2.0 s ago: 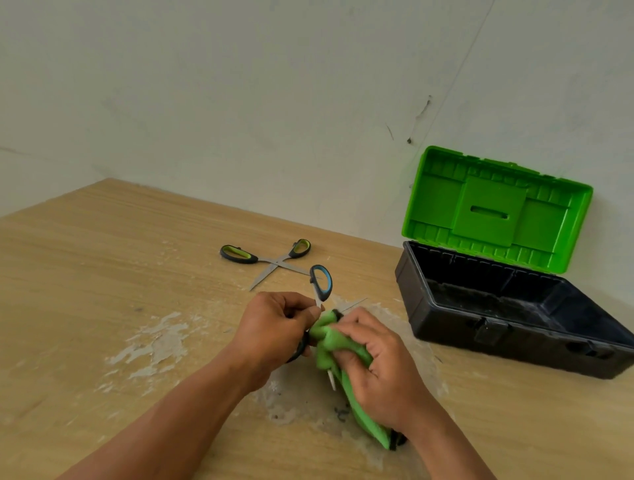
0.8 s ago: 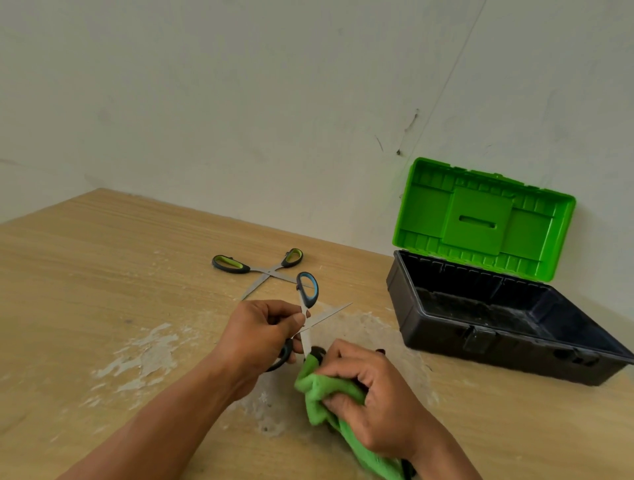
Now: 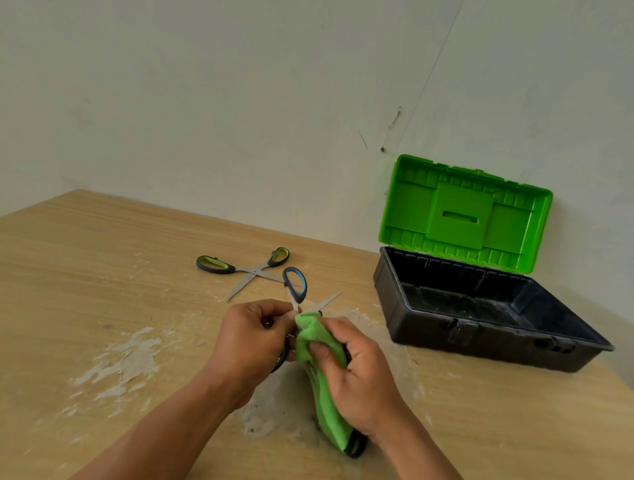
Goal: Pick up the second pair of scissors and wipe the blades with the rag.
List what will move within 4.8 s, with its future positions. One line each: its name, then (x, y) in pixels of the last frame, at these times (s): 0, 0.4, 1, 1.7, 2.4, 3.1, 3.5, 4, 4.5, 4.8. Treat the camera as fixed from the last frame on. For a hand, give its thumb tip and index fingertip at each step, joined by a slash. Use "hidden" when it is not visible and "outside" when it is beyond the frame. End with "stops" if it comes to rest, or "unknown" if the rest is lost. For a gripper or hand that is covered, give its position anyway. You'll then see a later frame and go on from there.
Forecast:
blue and black handled scissors: (299, 314) (284, 312) (284, 315) (258, 299) (315, 306) (315, 309) (307, 321) (311, 317) (316, 302) (342, 279)
green rag with black trim: (325, 378) (336, 391) (332, 345) (329, 359) (320, 337) (312, 344) (368, 345) (401, 413) (385, 407) (385, 407)
left hand: (297, 314)/(304, 317) (281, 301)/(280, 299) (280, 302)/(282, 306) (255, 285)/(255, 289) (308, 355)/(323, 329) (309, 352)/(317, 320) (300, 342)/(306, 312) (309, 341)/(289, 278) (331, 329)/(267, 246) (360, 295)/(278, 235)
right hand: (311, 341)/(298, 323) (322, 353)/(313, 344) (324, 338)/(319, 308) (327, 362)/(318, 331) (332, 344)/(320, 313) (330, 360)/(307, 334) (379, 336)/(374, 303) (410, 357)/(419, 337) (393, 357)/(381, 346) (343, 340)/(344, 331)

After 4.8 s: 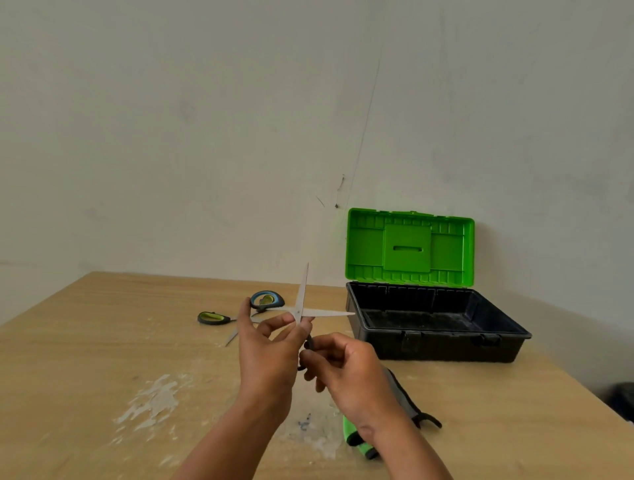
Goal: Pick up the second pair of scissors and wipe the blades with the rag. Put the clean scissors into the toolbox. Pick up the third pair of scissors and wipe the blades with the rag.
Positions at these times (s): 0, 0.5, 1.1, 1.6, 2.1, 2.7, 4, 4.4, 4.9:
blue and black handled scissors: (298, 313) (317, 307) (308, 312) (342, 301) (392, 278) (404, 326) (392, 323) stops
large green and black handled scissors: (235, 320) (235, 320) (235, 320) (235, 320) (235, 320) (235, 320) (235, 320) (246, 320) (248, 317)
green rag with black trim: (388, 416) (388, 416) (388, 416) (388, 416) (388, 416) (388, 416) (388, 416) (386, 438) (358, 383)
left hand: (310, 321)/(254, 289) (282, 334)/(280, 324) (302, 349)/(295, 331) (343, 318)/(338, 302) (386, 288)/(380, 277) (371, 305)/(363, 293) (219, 314)/(222, 305) (224, 323)/(228, 320) (236, 329)/(231, 329)
right hand: (302, 353)/(304, 347) (327, 351)/(325, 346) (317, 350)/(316, 342) (361, 287)/(363, 271) (382, 268)/(386, 261) (396, 320)/(396, 320) (309, 324)/(308, 326) (335, 363)/(346, 341) (336, 331)/(338, 340)

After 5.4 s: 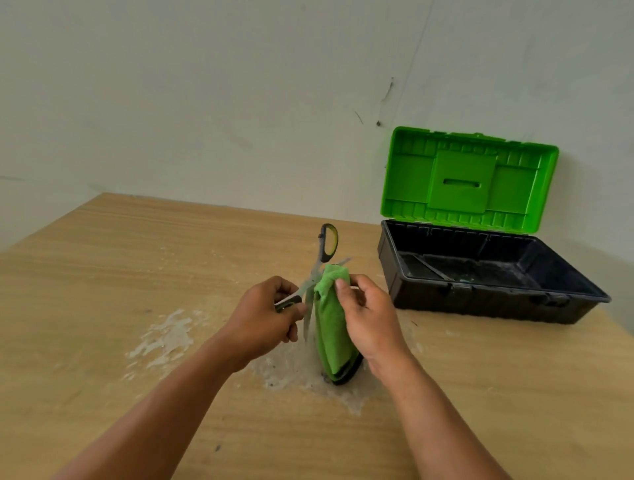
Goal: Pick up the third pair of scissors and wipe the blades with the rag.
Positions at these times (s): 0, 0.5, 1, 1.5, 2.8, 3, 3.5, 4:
large green and black handled scissors: (310, 285) (315, 264) (314, 281) (308, 285) (294, 292) (296, 296) (307, 297) (308, 301)
green rag with black trim: (334, 325) (345, 319) (331, 333) (329, 336) (314, 310) (322, 326) (340, 318) (337, 339)
left hand: (301, 305)/(298, 300) (310, 292)/(308, 281) (313, 313)/(311, 300) (308, 288)/(313, 293) (289, 296)/(299, 297) (292, 298)/(299, 297) (299, 298)/(311, 298) (299, 305)/(310, 302)
right hand: (340, 277)/(332, 284) (356, 270)/(348, 286) (320, 287)/(319, 283) (313, 286)/(318, 300) (312, 309)/(302, 287) (322, 321)/(303, 308) (326, 315)/(318, 294) (332, 335)/(308, 324)

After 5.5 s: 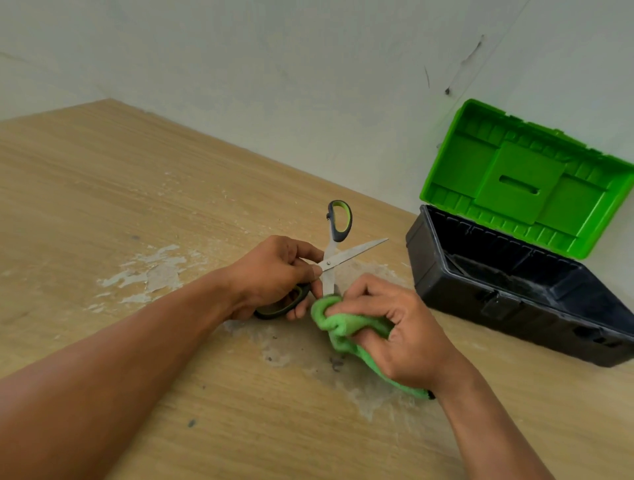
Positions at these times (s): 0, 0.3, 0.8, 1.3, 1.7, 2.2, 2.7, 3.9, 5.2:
large green and black handled scissors: (327, 265) (331, 260) (332, 260) (339, 265) (334, 272) (334, 268) (313, 238) (363, 297) (340, 276)
green rag with black trim: (355, 336) (352, 346) (342, 339) (349, 333) (339, 362) (340, 363) (407, 342) (406, 300) (398, 295)
left hand: (318, 269)/(327, 265) (324, 270)/(339, 278) (328, 272)/(340, 278) (331, 278)/(343, 285) (329, 281)/(340, 288) (327, 279)/(340, 283) (308, 244)/(311, 243) (355, 298)/(358, 307) (332, 281)/(339, 288)
right hand: (346, 325)/(325, 312) (337, 319)/(323, 302) (338, 300)/(325, 278) (349, 293)/(334, 272) (326, 333)/(305, 316) (323, 335)/(307, 316) (403, 304)/(393, 302) (425, 255)/(434, 264) (409, 279)/(410, 245)

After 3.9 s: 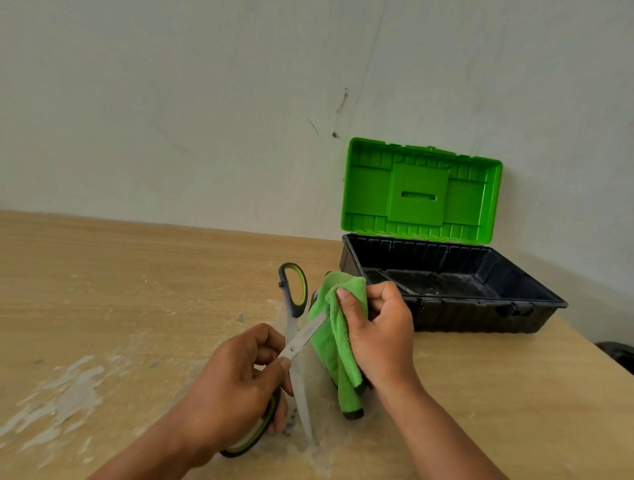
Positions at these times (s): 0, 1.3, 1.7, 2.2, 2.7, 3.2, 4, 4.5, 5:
large green and black handled scissors: (292, 349) (269, 334) (273, 338) (281, 347) (281, 348) (282, 342) (278, 338) stops
green rag with black trim: (338, 336) (332, 332) (315, 358) (320, 358) (329, 352) (327, 347) (323, 350) (313, 355) (311, 365)
left hand: (285, 353)/(289, 361) (262, 342)/(271, 346) (266, 339)/(272, 343) (274, 350)/(278, 354) stops
right hand: (342, 289)/(354, 294) (338, 313)/(330, 282) (301, 326)/(302, 315) (304, 322)/(304, 310) (318, 307)/(316, 294) (324, 300)/(323, 287) (318, 301)/(316, 288) (307, 307)/(305, 295) (300, 320)/(294, 308)

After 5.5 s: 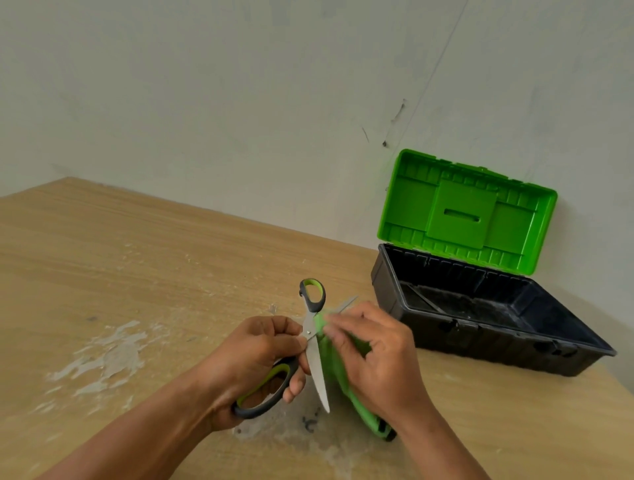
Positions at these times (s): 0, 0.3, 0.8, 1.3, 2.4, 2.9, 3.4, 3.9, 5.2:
large green and black handled scissors: (310, 334) (312, 333) (309, 335) (299, 310) (313, 326) (313, 323) (295, 290) (299, 292) (310, 321)
green rag with black trim: (345, 368) (345, 360) (339, 367) (355, 352) (324, 363) (333, 364) (329, 381) (340, 351) (350, 353)
left hand: (307, 344)/(316, 344) (307, 343)/(313, 342) (304, 339)/(304, 344) (295, 316)/(302, 319) (306, 368)/(331, 343) (316, 366)/(335, 329) (300, 329)/(304, 289) (298, 303)/(308, 296) (306, 334)/(301, 274)
right hand: (332, 322)/(327, 310) (345, 309)/(343, 299) (332, 324)/(328, 311) (361, 304)/(361, 297) (309, 342)/(301, 329) (321, 335)/(316, 324) (305, 359)/(296, 346) (320, 344)/(319, 332) (349, 316)/(355, 304)

